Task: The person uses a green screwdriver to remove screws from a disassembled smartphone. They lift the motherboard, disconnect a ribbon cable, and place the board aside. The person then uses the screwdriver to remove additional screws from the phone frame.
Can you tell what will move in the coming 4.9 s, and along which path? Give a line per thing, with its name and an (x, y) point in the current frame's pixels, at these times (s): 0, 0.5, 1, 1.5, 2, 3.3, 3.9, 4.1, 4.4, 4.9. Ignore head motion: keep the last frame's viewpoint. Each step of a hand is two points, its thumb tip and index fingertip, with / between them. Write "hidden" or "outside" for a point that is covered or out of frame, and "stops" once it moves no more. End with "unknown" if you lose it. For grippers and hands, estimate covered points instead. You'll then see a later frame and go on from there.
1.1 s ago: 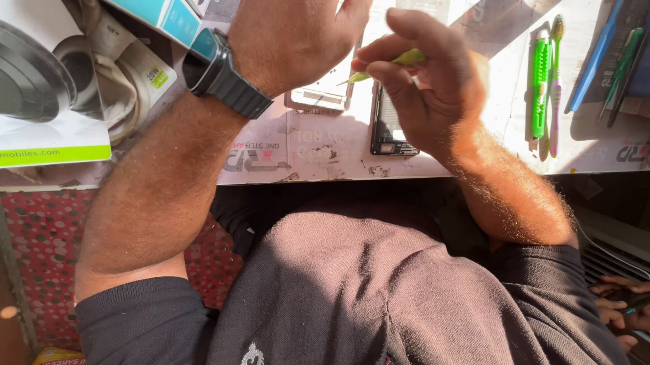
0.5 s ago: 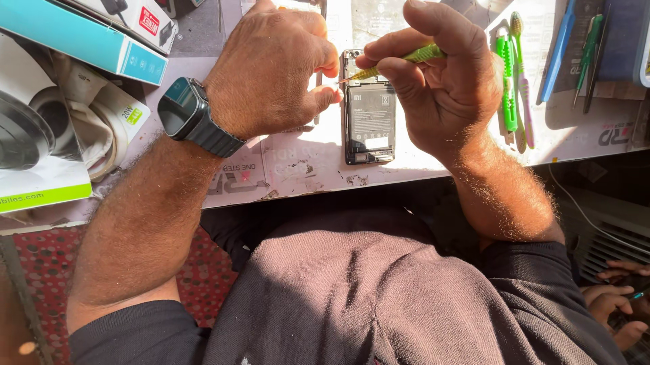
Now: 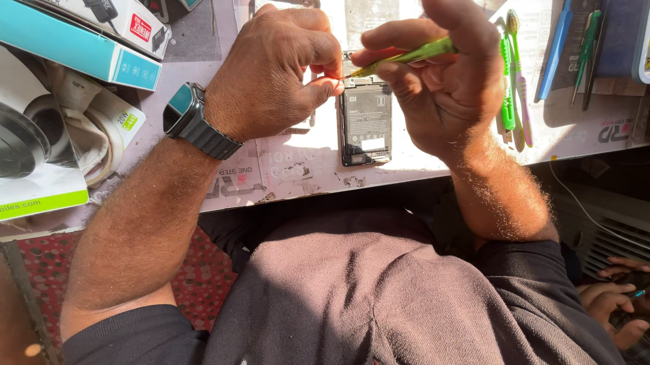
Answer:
green precision screwdriver: (406, 58) (442, 62) (431, 58) (425, 57) (430, 56) (425, 50) (414, 51) stops
left hand: (345, 84)/(330, 80) (350, 82)/(329, 76) (350, 84)/(330, 78) (351, 84)/(332, 76) (341, 110)/(348, 77) (337, 117)/(345, 82) (338, 117)/(343, 81) stops
right hand: (387, 74)/(437, 3) (430, 75)/outside (418, 68)/outside (414, 67)/outside (412, 63)/(460, 11) (405, 57)/(446, 5) (393, 51)/(409, 14) (394, 54)/(414, 9) (393, 54)/(414, 14) (409, 48)/(409, 13)

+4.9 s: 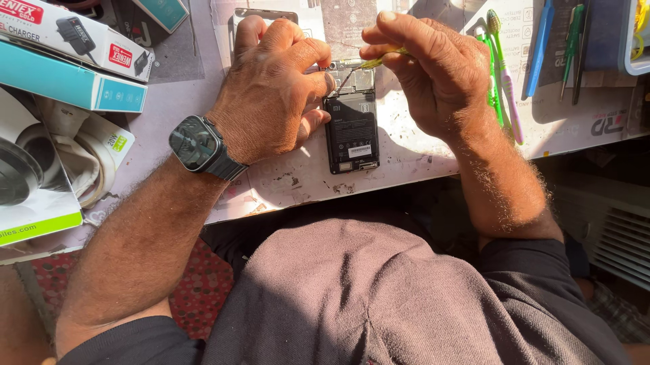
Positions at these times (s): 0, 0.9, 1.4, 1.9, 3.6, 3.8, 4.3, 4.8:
green precision screwdriver: (394, 55) (398, 51) (396, 52) (391, 53) (397, 43) (383, 62) (293, 100) (386, 59)
left hand: (326, 123)/(326, 92) (326, 122)/(328, 91) (326, 123)/(329, 89) (324, 123)/(326, 92) (325, 101)/(328, 73) (294, 47)/(292, 35) unknown
right hand: (388, 55)/(383, 23) (386, 54)/(387, 18) (382, 47)/(389, 16) (380, 46)/(381, 19) (386, 41)/outside (377, 62)/(391, 14) (283, 102)/(276, 67) (388, 60)/outside

